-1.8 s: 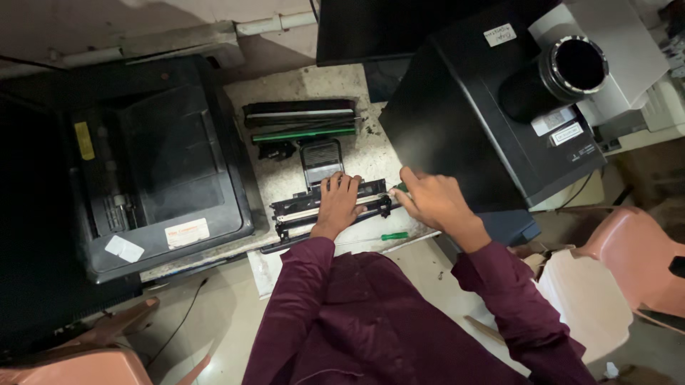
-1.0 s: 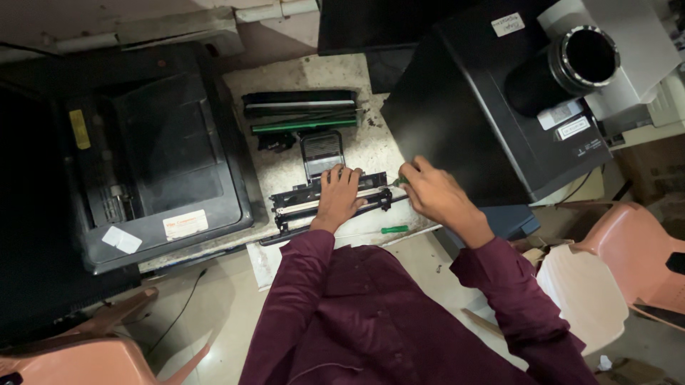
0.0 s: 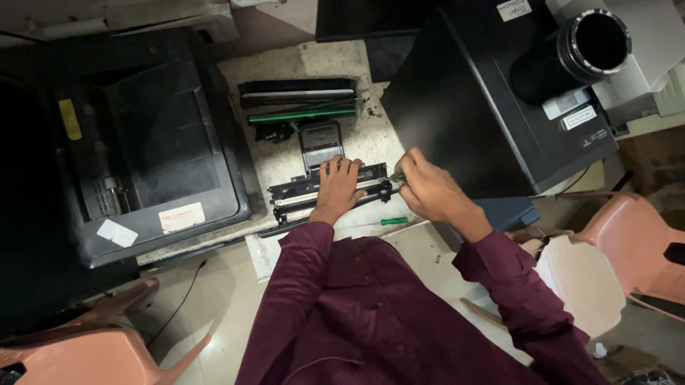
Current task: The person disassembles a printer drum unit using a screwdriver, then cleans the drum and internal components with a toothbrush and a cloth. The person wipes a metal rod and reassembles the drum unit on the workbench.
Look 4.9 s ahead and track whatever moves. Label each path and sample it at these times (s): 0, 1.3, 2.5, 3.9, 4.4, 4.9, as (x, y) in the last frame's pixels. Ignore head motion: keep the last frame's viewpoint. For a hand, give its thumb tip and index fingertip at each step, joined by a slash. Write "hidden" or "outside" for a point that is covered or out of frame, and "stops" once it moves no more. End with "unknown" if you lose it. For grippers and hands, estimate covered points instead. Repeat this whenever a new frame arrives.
large green-handled screwdriver: (397, 178) (400, 174) (392, 170) (389, 179) (409, 163) (420, 180)
right hand: (401, 186)/(402, 171) (400, 176)/(411, 169) (400, 180)/(400, 173) (402, 182)/(406, 183) (418, 153)/(418, 144) (434, 187)/(431, 172)

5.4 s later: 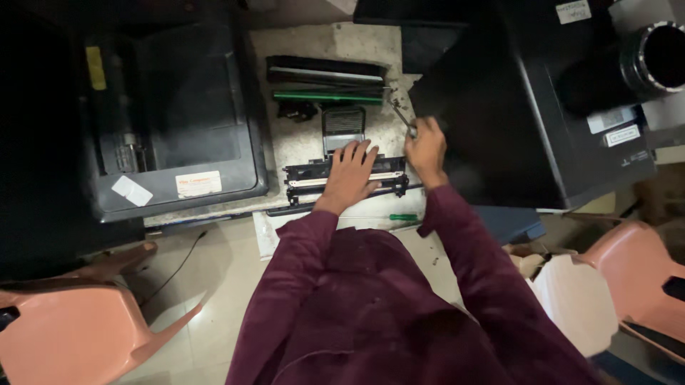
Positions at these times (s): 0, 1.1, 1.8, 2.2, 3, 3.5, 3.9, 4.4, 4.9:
large green-handled screwdriver: (410, 127) (401, 99) (386, 174) (367, 185) (368, 188) (395, 177) (400, 175) (396, 170) (388, 158)
black printer cartridge unit with handle: (346, 178) (349, 163) stops
left hand: (379, 186)/(375, 148) (329, 214)/(324, 186) (361, 191)/(364, 181) (354, 195)/(355, 187) (308, 171)/(307, 166) (300, 161)/(300, 154) (310, 162)/(313, 157) (315, 167)/(316, 160) (315, 169)/(313, 160)
right hand: (409, 133)/(412, 125) (399, 107)/(407, 109) (365, 186)/(363, 190) (361, 203)/(353, 191) (371, 199)/(372, 186) (423, 178)/(433, 168) (434, 174)/(445, 168) (430, 167)/(437, 162) (423, 144)/(427, 143)

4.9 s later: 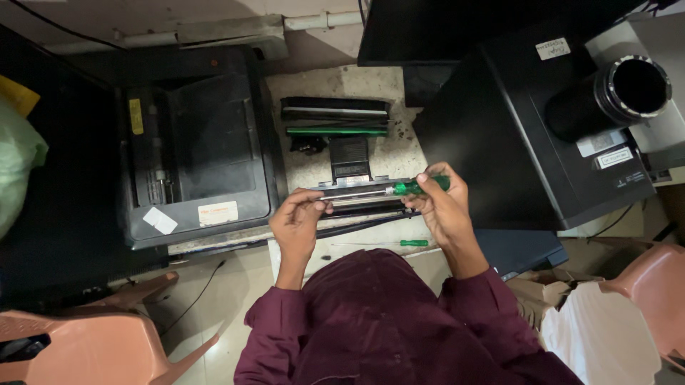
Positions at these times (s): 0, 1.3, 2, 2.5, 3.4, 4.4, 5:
large green-handled screwdriver: (391, 190) (346, 185) (331, 197) (327, 196) hidden hidden hidden
left hand: (323, 202)/(321, 194) (353, 246)/(344, 206) (353, 248)/(344, 208) (353, 248)/(344, 210) (351, 247)/(345, 221) (347, 247)/(342, 217) (347, 246)/(342, 225)
right hand: (422, 176)/(425, 176) (355, 176)/(361, 170) (330, 193)/(337, 183) (322, 196)/(329, 188) (290, 216)/(294, 199) (300, 215)/(287, 204) (294, 223)/(279, 205)

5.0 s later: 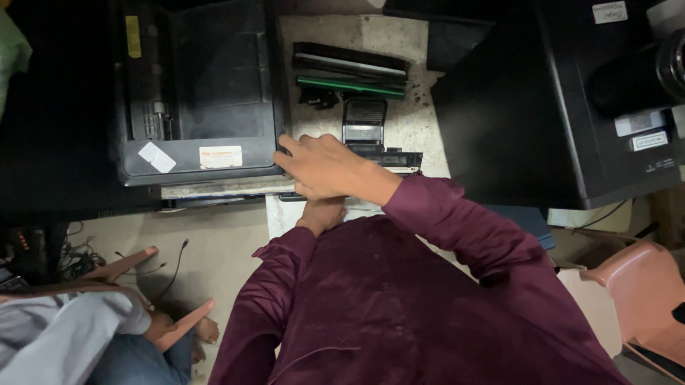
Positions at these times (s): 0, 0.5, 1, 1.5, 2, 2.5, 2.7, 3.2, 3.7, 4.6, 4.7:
black printer cartridge unit with handle: (363, 166) (363, 159) (360, 155) (359, 152) (360, 153) (360, 149) (359, 153) (359, 153) (359, 157) stops
right hand: (303, 179)/(289, 159) (297, 172)/(292, 152) (297, 160)/(298, 147) (297, 169)/(301, 152) (307, 173)/(293, 158) (297, 173)/(287, 160) (301, 174)/(288, 161) (300, 178)/(288, 158) (289, 173)/(289, 157) (302, 172)/(297, 156) (308, 170)/(301, 158)

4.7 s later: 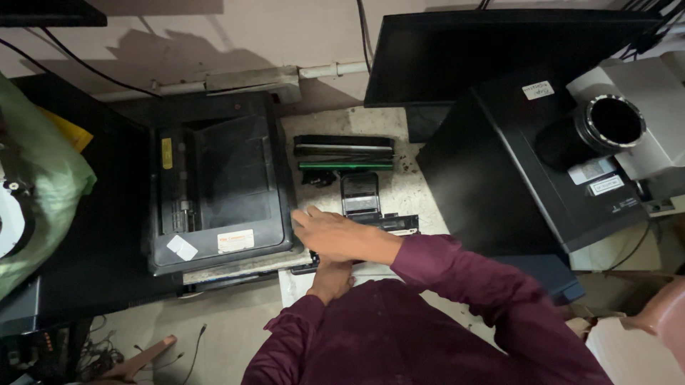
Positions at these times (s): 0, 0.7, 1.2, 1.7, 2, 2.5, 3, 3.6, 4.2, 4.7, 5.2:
black printer cartridge unit with handle: (362, 230) (365, 231) (365, 232) (368, 234) (368, 235) (370, 238) stops
left hand: (351, 283)/(351, 256) (354, 282)/(353, 259) (355, 282)/(352, 255) (358, 284)/(357, 256) (358, 286)/(359, 263) (357, 282)/(361, 261) (364, 275)/(365, 251) (365, 279)/(362, 254) (368, 274)/(364, 242) (360, 289)/(358, 258) (360, 287)/(361, 244)
right hand: (314, 245)/(307, 235) (308, 249)/(299, 239) (313, 242)/(308, 232) (314, 247)/(307, 237) (315, 251)/(307, 243) (318, 256)/(305, 245) (315, 258)/(304, 247) (317, 260)/(302, 246) (325, 260)/(305, 246) (321, 230)/(330, 214) (459, 223)/(471, 221)

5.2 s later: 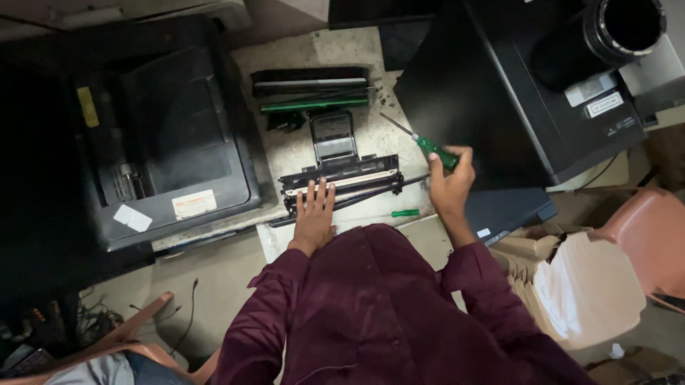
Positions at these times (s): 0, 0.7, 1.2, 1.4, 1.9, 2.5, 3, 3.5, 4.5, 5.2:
large green-handled screwdriver: (420, 141) (388, 142) stops
left hand: (335, 229)/(332, 185) (338, 229)/(332, 185) (337, 228)/(331, 184) (338, 227)/(331, 184) (337, 228)/(331, 184) (310, 223)/(297, 198) (305, 215)/(277, 195) (299, 216)/(278, 189) stops
right hand: (433, 155)/(446, 151) (405, 155)/(407, 144) (409, 166)/(412, 156) (400, 174)/(402, 171) (397, 179)/(399, 173) (398, 183)/(400, 172) (395, 183)/(397, 164) stops

